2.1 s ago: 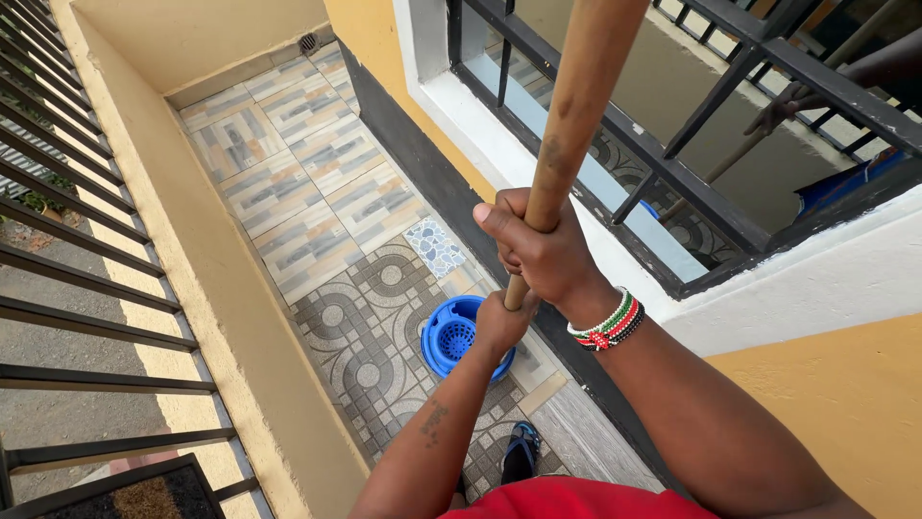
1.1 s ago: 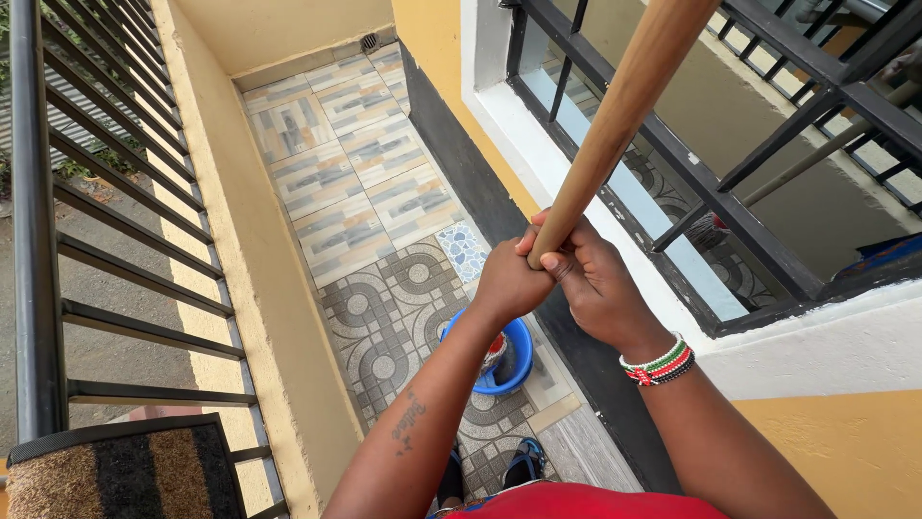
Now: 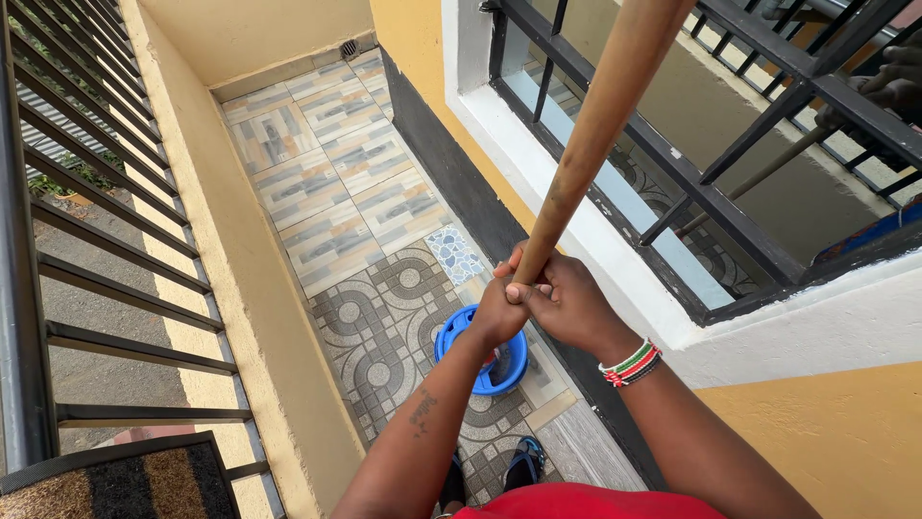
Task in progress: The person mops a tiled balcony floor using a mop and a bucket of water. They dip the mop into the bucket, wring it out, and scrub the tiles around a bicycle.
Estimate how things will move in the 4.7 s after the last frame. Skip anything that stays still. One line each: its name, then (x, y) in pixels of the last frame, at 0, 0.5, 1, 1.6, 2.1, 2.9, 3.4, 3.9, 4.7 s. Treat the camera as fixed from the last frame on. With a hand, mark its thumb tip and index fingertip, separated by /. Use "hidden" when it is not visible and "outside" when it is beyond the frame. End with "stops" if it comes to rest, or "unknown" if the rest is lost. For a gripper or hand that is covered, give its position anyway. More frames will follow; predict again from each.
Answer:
wooden-handled string mop: (533, 262) (533, 269) (596, 255) (523, 274) (553, 283) (514, 271) (527, 276) (548, 253) (552, 263)
left hand: (541, 294)/(541, 293) (535, 289)/(525, 294) (541, 311)/(536, 317) (525, 313)/(515, 315) (541, 323)/(533, 322) (529, 286)/(522, 303) (544, 305)/(522, 321) (540, 303)/(524, 311) (541, 299)/(531, 313)
right hand: (507, 290)/(508, 262) (517, 285)/(523, 254) (575, 286)/(572, 295) (537, 180)/(546, 215) (594, 197)/(600, 231) (502, 174)/(505, 211) (563, 174)/(540, 184) (582, 103)/(618, 127) (576, 139)/(609, 156)

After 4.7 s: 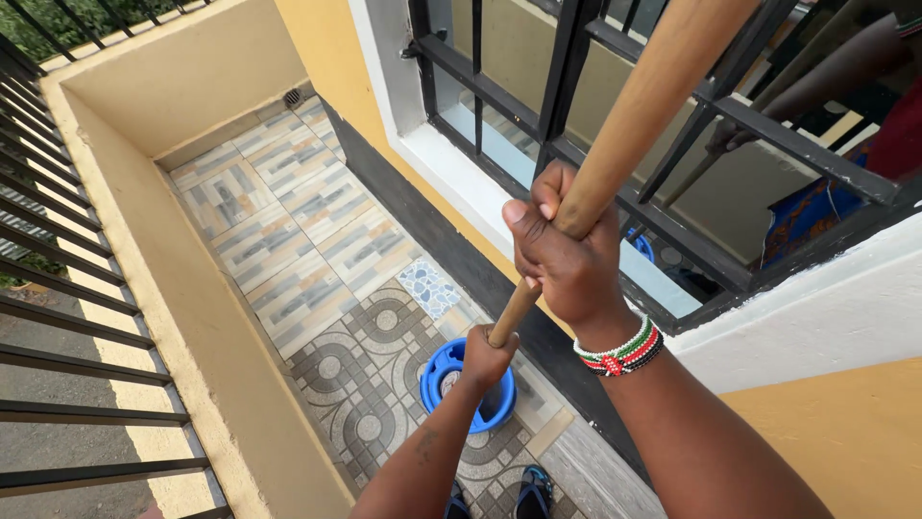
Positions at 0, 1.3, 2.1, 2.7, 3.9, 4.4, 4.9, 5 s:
wooden-handled string mop: (517, 307) (471, 293) (483, 277) (415, 279) (208, 121) (125, 30) (171, 1) outside
left hand: (516, 332)/(509, 348) (487, 332)/(476, 344) (496, 325)/(483, 331) (425, 338)/(404, 321) (205, 145)/(188, 121) (133, 59)/(115, 71) (144, 1)/outside outside
right hand: (513, 203)/(550, 215) (450, 193)/(476, 230) (462, 140)/(485, 189) (418, 308)/(408, 302) (173, 37)/(198, 54) (115, 20)/(119, 45) outside outside

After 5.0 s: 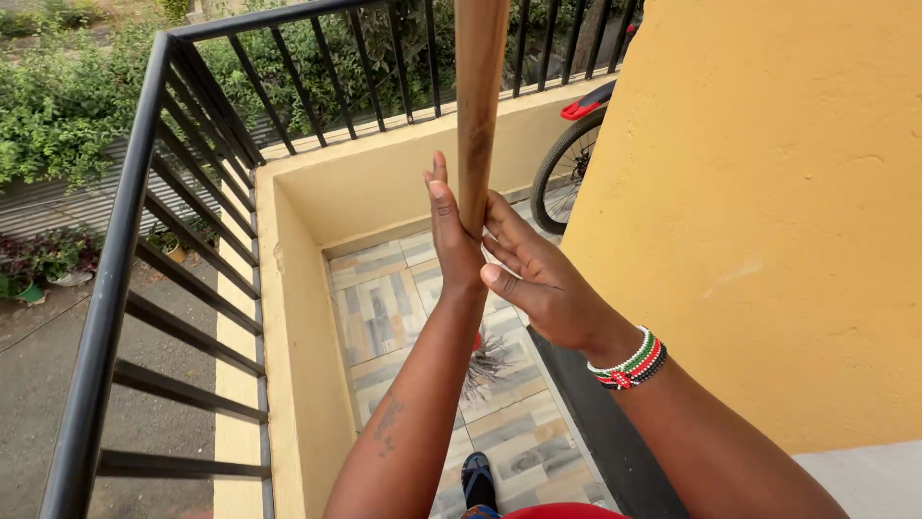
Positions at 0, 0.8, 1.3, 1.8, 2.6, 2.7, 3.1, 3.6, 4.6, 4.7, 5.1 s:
wooden-handled string mop: (473, 223) (525, 172) (545, 181) (510, 158) (458, 182) (465, 182) (510, 146) (574, 178) (531, 133) (522, 138) (485, 157)
left hand: (431, 186)/(439, 154) (540, 189)/(539, 181) (559, 216)/(552, 222) (526, 192)/(522, 190) (464, 212)/(458, 216) (473, 210)/(466, 213) (530, 183)/(513, 191) (560, 224)/(568, 202) (546, 172)/(535, 178) (538, 170)/(523, 178) (492, 177)/(481, 185)
right hand: (480, 271)/(475, 186) (523, 114)/(521, 119) (563, 125)/(558, 120) (521, 129)/(516, 128) (509, 130)/(505, 130) (522, 129)/(518, 129) (526, 85)/(524, 87) (534, 166)/(538, 166) (548, 74)/(552, 67) (552, 84)/(553, 80) (533, 119)/(524, 122)

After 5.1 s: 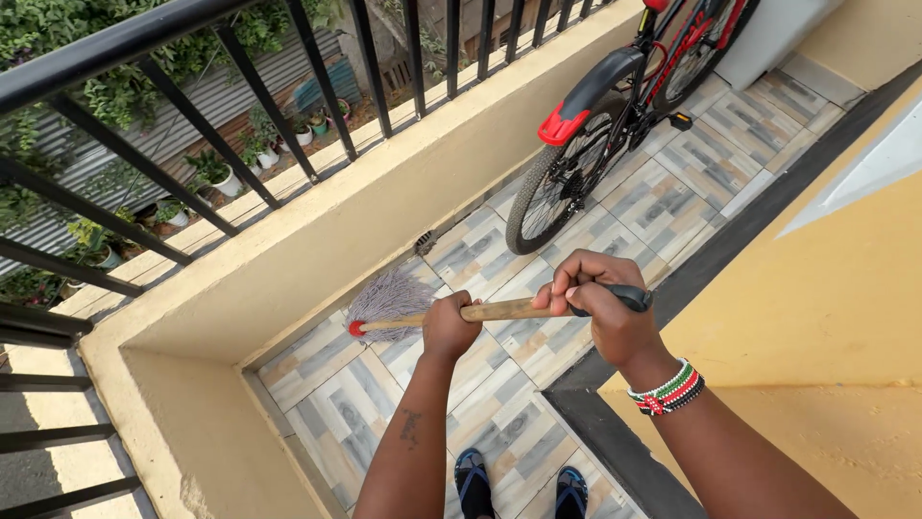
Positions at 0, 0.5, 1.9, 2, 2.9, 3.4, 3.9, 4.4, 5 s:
wooden-handled string mop: (480, 313) (488, 388) outside outside outside outside outside outside outside
left hand: (482, 300)/(469, 316) (482, 376)/(471, 387) outside outside outside outside outside outside outside
right hand: (579, 291)/(562, 297) (592, 346)/(585, 363) outside outside outside outside outside unknown

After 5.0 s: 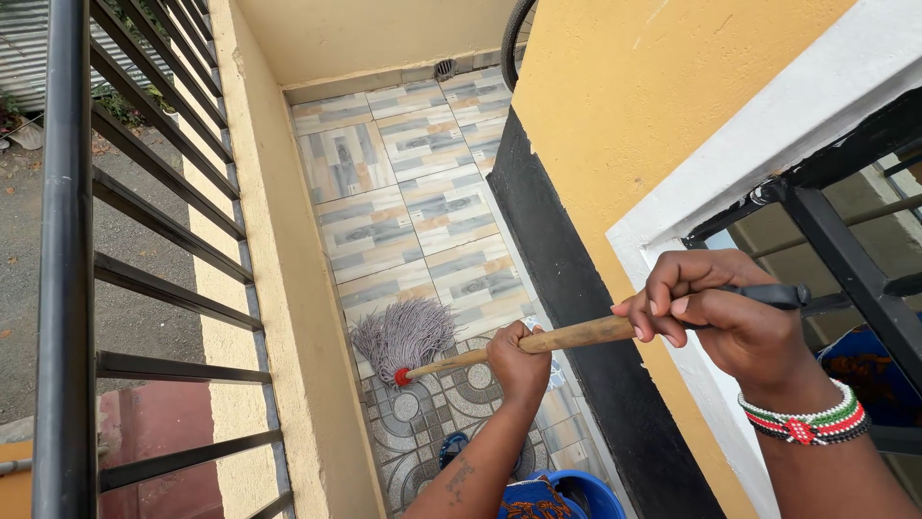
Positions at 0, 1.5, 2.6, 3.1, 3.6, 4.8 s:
wooden-handled string mop: (555, 339) (550, 226) (561, 296) (559, 323) (606, 299) outside
left hand: (542, 325)/(526, 350) (532, 299)/(519, 281) (558, 295)/(544, 308) (549, 321)/(538, 335) (592, 290)/(581, 309) (533, 504)/outside
right hand: (691, 306)/(665, 313) (587, 272)/(588, 278) (689, 290)/(676, 301) (702, 307)/(689, 311) (720, 304)/(731, 314) outside

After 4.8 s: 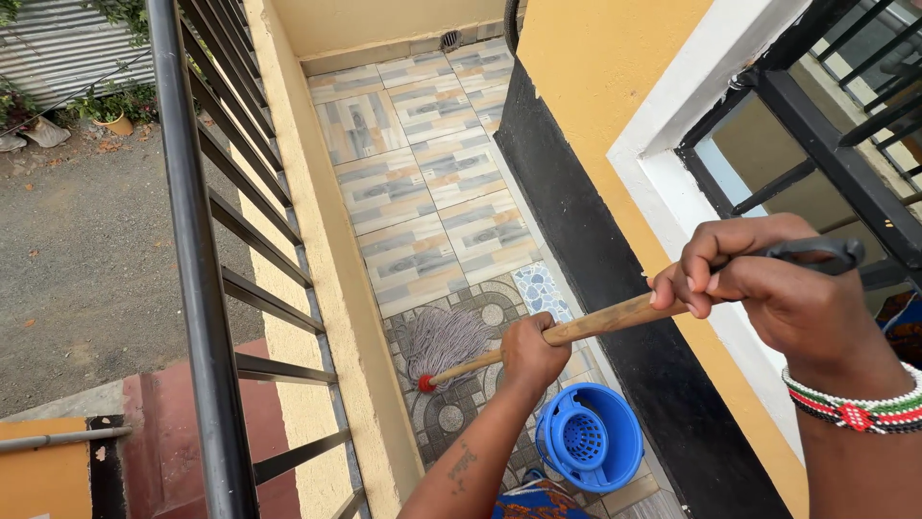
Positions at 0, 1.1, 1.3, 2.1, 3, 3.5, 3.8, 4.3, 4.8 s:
wooden-handled string mop: (573, 330) (538, 222) (561, 247) (611, 309) (540, 235) (490, 220) (525, 252) (570, 295) (676, 355)
left hand: (567, 329)/(557, 343) (503, 315)/(477, 302) (553, 286)/(524, 255) (606, 321)/(595, 320) (550, 243)/(545, 242) (512, 229)/(497, 228) (536, 258)/(522, 256) (560, 306)/(548, 304) (641, 363)/(627, 361)
right hand: (719, 285)/(722, 296) (587, 261)/(585, 268) (635, 291)/(632, 298) (791, 284)/(783, 290) (551, 256)/(546, 258) (514, 259)/(529, 253) (601, 265)/(591, 278) (706, 243)/(689, 266) (855, 291)/(836, 321)

